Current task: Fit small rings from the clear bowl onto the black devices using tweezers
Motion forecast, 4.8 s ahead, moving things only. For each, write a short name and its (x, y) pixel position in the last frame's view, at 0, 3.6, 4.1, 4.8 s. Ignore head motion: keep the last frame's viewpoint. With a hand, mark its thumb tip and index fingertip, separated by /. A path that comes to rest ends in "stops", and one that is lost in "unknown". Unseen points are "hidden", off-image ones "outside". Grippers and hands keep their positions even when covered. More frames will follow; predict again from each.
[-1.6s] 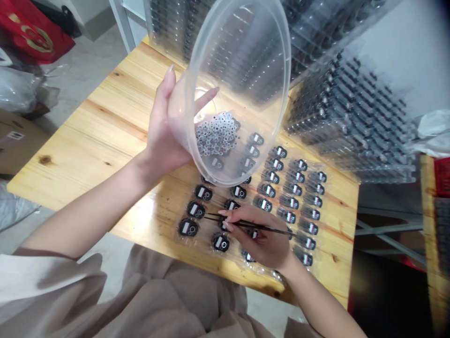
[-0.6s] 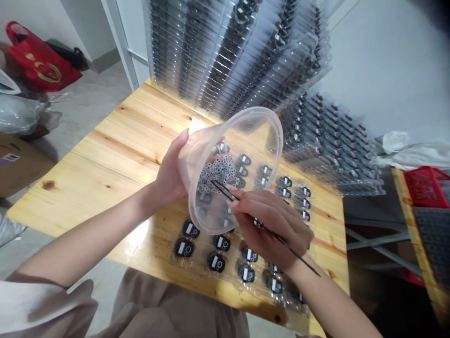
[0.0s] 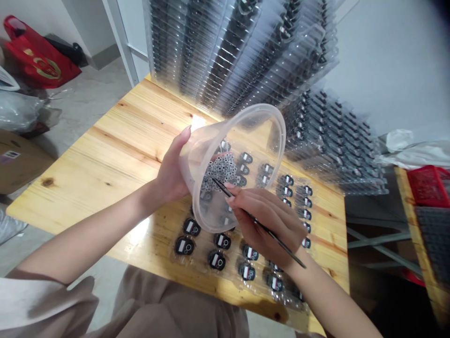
clear plastic bowl of small rings: (231, 167) (162, 107) (196, 141) (189, 147)
black tweezers: (255, 220) (305, 318) (355, 324) (388, 336)
left hand: (190, 130)/(221, 139) (148, 93)/(188, 102) (182, 113)/(219, 124) (185, 119)/(211, 127)
right hand: (235, 204)/(227, 202) (301, 315)/(301, 315) (324, 298)/(350, 312) (350, 312)/(368, 327)

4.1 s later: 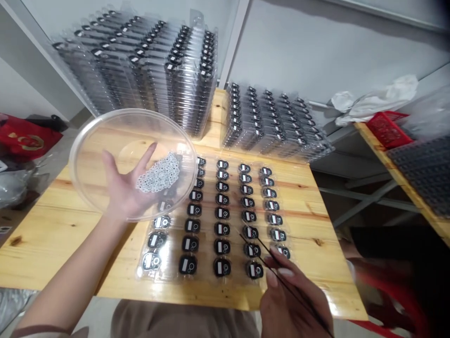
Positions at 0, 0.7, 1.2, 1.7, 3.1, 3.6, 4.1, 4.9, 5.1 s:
clear plastic bowl of small rings: (135, 165) (132, 172) (164, 188) (169, 191) hidden (137, 151) (175, 188) (180, 185) (164, 159)
black tweezers: (285, 280) (299, 279) (199, 236) (198, 226) (224, 293) (226, 298) (218, 268) hidden hidden
left hand: (106, 150)/(155, 146) (112, 153)/(154, 149) (123, 153)/(165, 150) (128, 154)/(168, 151) unknown
right hand: (264, 266)/(277, 270) (275, 270)/(284, 277) (202, 240)/(187, 231) (196, 223)/(180, 208) (221, 293)/(209, 283) (220, 297)/(208, 283) (210, 267)/(201, 260) unknown

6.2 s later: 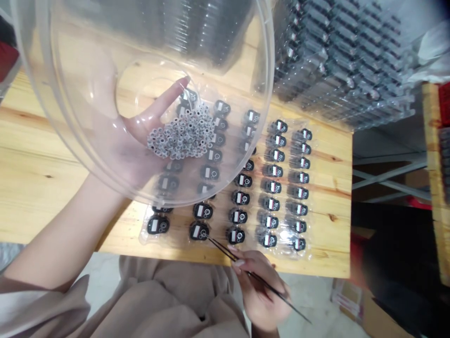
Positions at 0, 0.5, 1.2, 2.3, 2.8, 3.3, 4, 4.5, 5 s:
clear plastic bowl of small rings: (148, 92) (148, 94) (151, 97) (216, 171) (218, 168) (156, 78) (152, 77) (153, 81) (156, 83)
black tweezers: (257, 278) (255, 274) (256, 273) hidden (282, 255) (306, 269) (248, 242) stops
small ring: hidden hidden hidden hidden (224, 181) (240, 199) (211, 194) stops
left hand: (100, 54)/(189, 82) (92, 55)/(189, 82) (96, 60)/(187, 82) (164, 96)/(210, 122) (168, 95)/(211, 121) (96, 49)/(180, 82) (95, 55)/(180, 86) (99, 51)/(181, 88) (100, 51)/(183, 86)

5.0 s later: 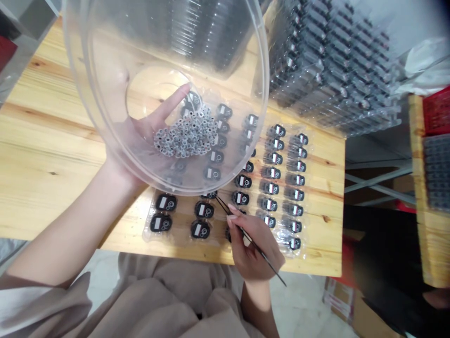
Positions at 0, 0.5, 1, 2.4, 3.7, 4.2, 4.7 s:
clear plastic bowl of small rings: (165, 86) (168, 89) (167, 91) (170, 95) (196, 107) (224, 129) (208, 106)
black tweezers: (249, 238) (255, 237) (256, 233) (258, 228) hidden (268, 235) (334, 240)
left hand: (116, 55)/(190, 90) (114, 61)/(190, 89) (109, 56)/(192, 88) (116, 61)/(191, 96) (132, 74)/(200, 106) (163, 89)/(219, 114) (142, 81)/(203, 102)
right hand: (232, 222)/(228, 222) (234, 222)/(234, 221) (235, 220)/(235, 218) (237, 215)/(237, 214) unknown

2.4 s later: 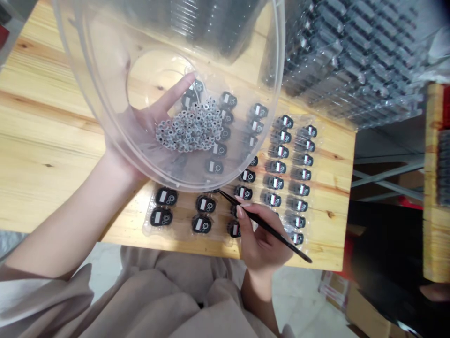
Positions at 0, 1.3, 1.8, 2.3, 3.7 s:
clear plastic bowl of small rings: (169, 80) (198, 94) (228, 117) (210, 91) (150, 65)
black tweezers: (262, 223) hidden (274, 232) (350, 240) (273, 188)
left hand: (105, 35)/(192, 81) (125, 52)/(202, 92) (161, 71)/(223, 102) (137, 61)/(205, 88) (93, 32)/(184, 70)

